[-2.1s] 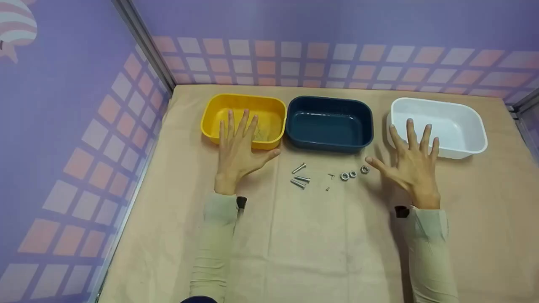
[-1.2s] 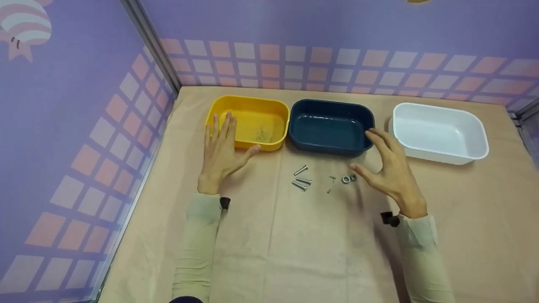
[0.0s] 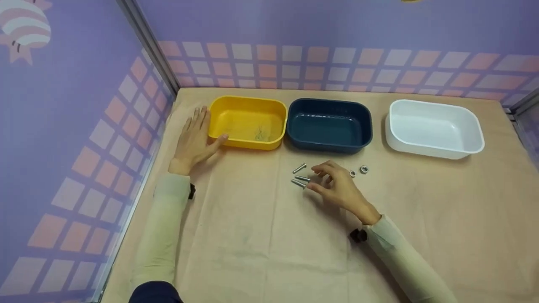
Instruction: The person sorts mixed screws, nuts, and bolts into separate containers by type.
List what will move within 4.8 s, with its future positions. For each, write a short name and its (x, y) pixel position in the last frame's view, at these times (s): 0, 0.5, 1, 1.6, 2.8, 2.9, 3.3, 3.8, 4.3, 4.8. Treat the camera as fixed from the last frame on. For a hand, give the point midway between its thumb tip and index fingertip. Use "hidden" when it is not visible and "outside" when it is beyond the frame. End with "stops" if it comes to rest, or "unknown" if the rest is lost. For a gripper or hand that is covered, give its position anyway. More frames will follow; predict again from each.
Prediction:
silver bolt: (298, 183) (298, 183) (298, 184) (295, 189) (278, 163) (274, 158) (262, 141) (249, 120) (250, 107) (255, 119)
right hand: (306, 175) (300, 182) (295, 185) (294, 187) (277, 161) (274, 156) (261, 138) (248, 118) (249, 106) (250, 104)

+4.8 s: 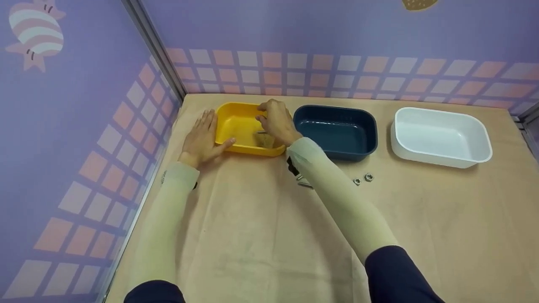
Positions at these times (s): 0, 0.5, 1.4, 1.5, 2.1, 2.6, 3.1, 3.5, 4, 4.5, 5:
right hand: (255, 111) (258, 112) (282, 128) (283, 132) (289, 154) (295, 168) (302, 180) stops

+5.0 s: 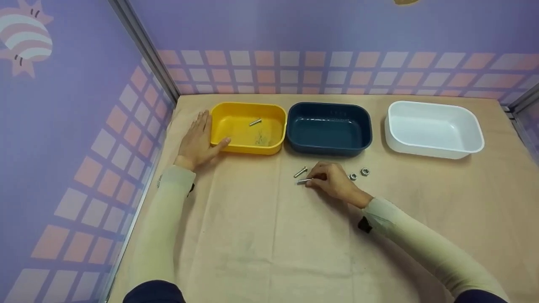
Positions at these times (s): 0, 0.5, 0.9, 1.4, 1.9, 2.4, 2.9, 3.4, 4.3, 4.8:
silver bolt: (304, 181) (301, 169) (290, 150) (271, 142) (260, 129) (250, 114) (261, 119) (271, 125) stops
right hand: (302, 179) (300, 166) (289, 149) (271, 139) (259, 126) (248, 112) (250, 106) (254, 104) (262, 114) (265, 121)

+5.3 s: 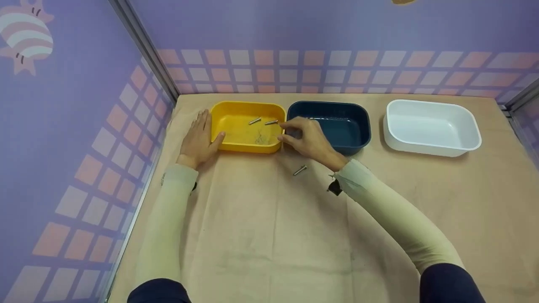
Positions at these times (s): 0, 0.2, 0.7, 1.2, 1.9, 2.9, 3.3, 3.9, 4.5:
silver bolt: (300, 170) (300, 170) (300, 170) (300, 170) (301, 170) (298, 172) (296, 171) (292, 167) (285, 156)
right hand: (275, 129) (280, 133) (289, 147) (293, 155) (296, 166) (297, 169) (295, 168) (292, 164) (284, 154)

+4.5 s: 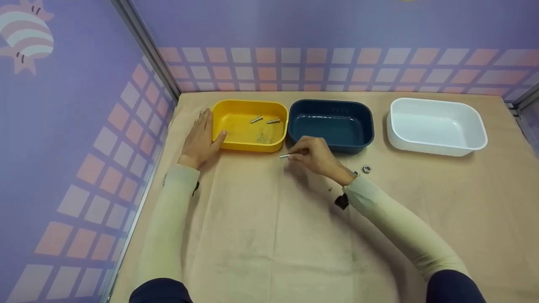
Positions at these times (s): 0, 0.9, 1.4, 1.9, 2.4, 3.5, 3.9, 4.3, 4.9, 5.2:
silver bolt: (286, 156) (263, 129) (255, 119) (255, 118) hidden (274, 122) (274, 122) (274, 122) (274, 122) hidden
right hand: (285, 153) (261, 127) (253, 117) (251, 115) (254, 113) (272, 115) (285, 122) (302, 137) (314, 159) (319, 166)

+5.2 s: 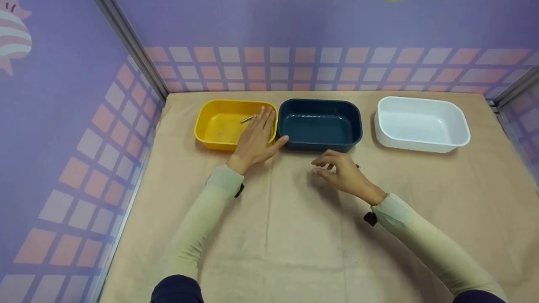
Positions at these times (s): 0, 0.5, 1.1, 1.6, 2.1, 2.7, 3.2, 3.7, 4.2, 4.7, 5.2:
small screw: (320, 188) (320, 188) (320, 187) (319, 187) (314, 178) (312, 146) (308, 130) (304, 116) (304, 105) (305, 129) (305, 129)
right hand: (310, 165) (315, 178) (316, 185) (316, 185) (312, 176) (309, 144) (306, 128) (302, 112) (301, 102) stops

